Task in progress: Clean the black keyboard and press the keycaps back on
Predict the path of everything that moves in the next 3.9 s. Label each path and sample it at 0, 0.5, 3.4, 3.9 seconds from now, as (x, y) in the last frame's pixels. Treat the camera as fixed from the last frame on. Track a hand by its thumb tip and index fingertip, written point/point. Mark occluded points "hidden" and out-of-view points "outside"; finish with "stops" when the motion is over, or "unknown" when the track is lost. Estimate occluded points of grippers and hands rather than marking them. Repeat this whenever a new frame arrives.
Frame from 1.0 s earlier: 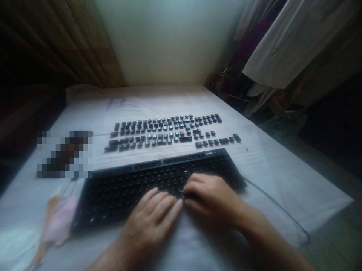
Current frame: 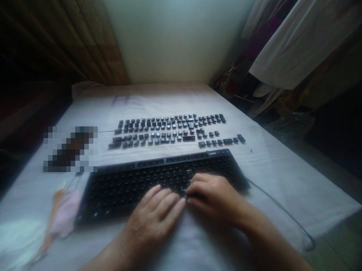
black keycap: (186, 193) (184, 192) (184, 200) (184, 200)
left hand: (176, 215)/(185, 203) (177, 215)/(186, 203) (170, 214)/(178, 210) (172, 217)/(177, 211)
right hand: (191, 197)/(188, 197) (190, 197)/(187, 198) (223, 154)/(225, 151) (225, 152)/(224, 151)

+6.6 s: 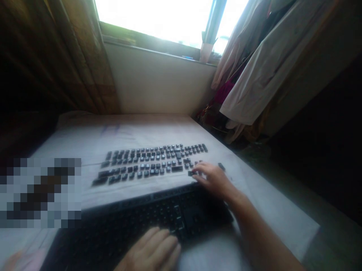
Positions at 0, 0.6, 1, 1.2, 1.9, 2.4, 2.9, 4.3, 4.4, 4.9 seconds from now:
black keycap: (192, 173) (189, 223) (183, 233) (182, 232) (183, 232) (182, 231) (182, 231) (183, 232) (182, 233) (185, 230)
right hand: (194, 177)/(191, 174) (193, 225)/(189, 221) (189, 236)/(185, 232) (189, 236)/(185, 233) (190, 234)/(185, 233) (190, 234)/(185, 233) (189, 234)/(185, 235) (193, 237)/(186, 240) (194, 236)/(186, 240) (198, 227)/(190, 228)

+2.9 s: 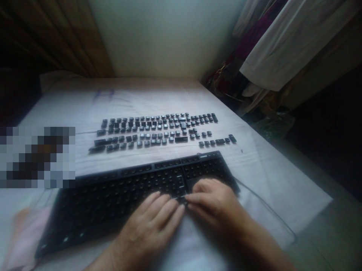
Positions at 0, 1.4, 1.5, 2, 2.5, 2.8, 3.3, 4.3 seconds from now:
left hand: (173, 224)/(184, 211) (174, 225)/(184, 210) (174, 224)/(184, 210) (173, 223)/(184, 211) (172, 223)/(183, 211) (171, 217)/(180, 208) (167, 213)/(177, 199) (166, 208)/(176, 197)
right hand: (190, 201)/(186, 201) (195, 205)/(187, 206) (195, 204)/(187, 206) (201, 197)/(192, 198) (206, 188)/(196, 188) (215, 173)/(205, 173) (206, 142)/(201, 141) (200, 145)/(196, 142)

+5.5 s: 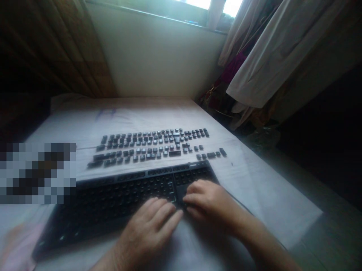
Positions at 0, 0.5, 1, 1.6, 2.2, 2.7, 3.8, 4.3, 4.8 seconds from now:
left hand: (170, 225)/(181, 214) (173, 221)/(184, 209) (173, 221)/(183, 212) (174, 221)/(184, 211) (175, 220)/(184, 210) stops
right hand: (189, 204)/(185, 204) (186, 203)/(184, 203) (189, 205)/(183, 202) (188, 204)/(181, 202) (194, 208)/(184, 206) (193, 209)/(184, 207) (191, 208)/(187, 213) (204, 154)/(200, 154) (200, 157)/(197, 154)

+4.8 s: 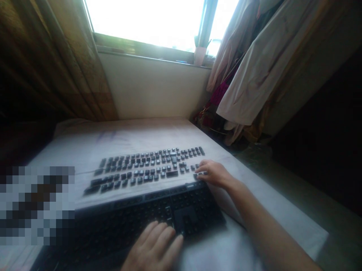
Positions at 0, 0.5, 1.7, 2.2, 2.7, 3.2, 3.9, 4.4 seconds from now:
black keycap: (196, 176) (196, 176) (190, 225) (188, 226) (187, 227) (189, 227) (189, 225) (182, 228)
left hand: (173, 250)/(181, 240) (171, 250)/(182, 239) (172, 252)/(183, 240) (182, 252)/(191, 238) (184, 248)/(190, 236) (184, 247)/(190, 235) (183, 248)/(190, 235) (181, 248)/(189, 236)
right hand: (198, 177)/(194, 174) (197, 177)/(195, 176) (195, 227)/(190, 225) (192, 229)/(190, 230) (191, 230)/(190, 232) (192, 225)/(193, 231) (193, 221)/(195, 227) (200, 205)/(205, 210)

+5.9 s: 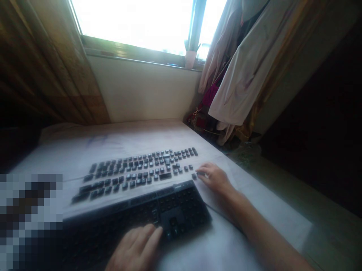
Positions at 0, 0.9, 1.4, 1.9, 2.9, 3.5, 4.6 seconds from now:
black keycap: (194, 176) (197, 173) (184, 216) (181, 227) (181, 227) (181, 227) (181, 224)
left hand: (149, 247)/(158, 231) (155, 244)/(163, 231) (154, 248)/(162, 234) (166, 258)/(174, 248) (174, 251)/(183, 236) stops
right hand: (199, 175)/(195, 173) (198, 175)/(195, 174) (188, 216)/(184, 214) (185, 228)/(181, 225) (189, 226)/(178, 220) (187, 227)/(181, 225) (185, 219)/(182, 224)

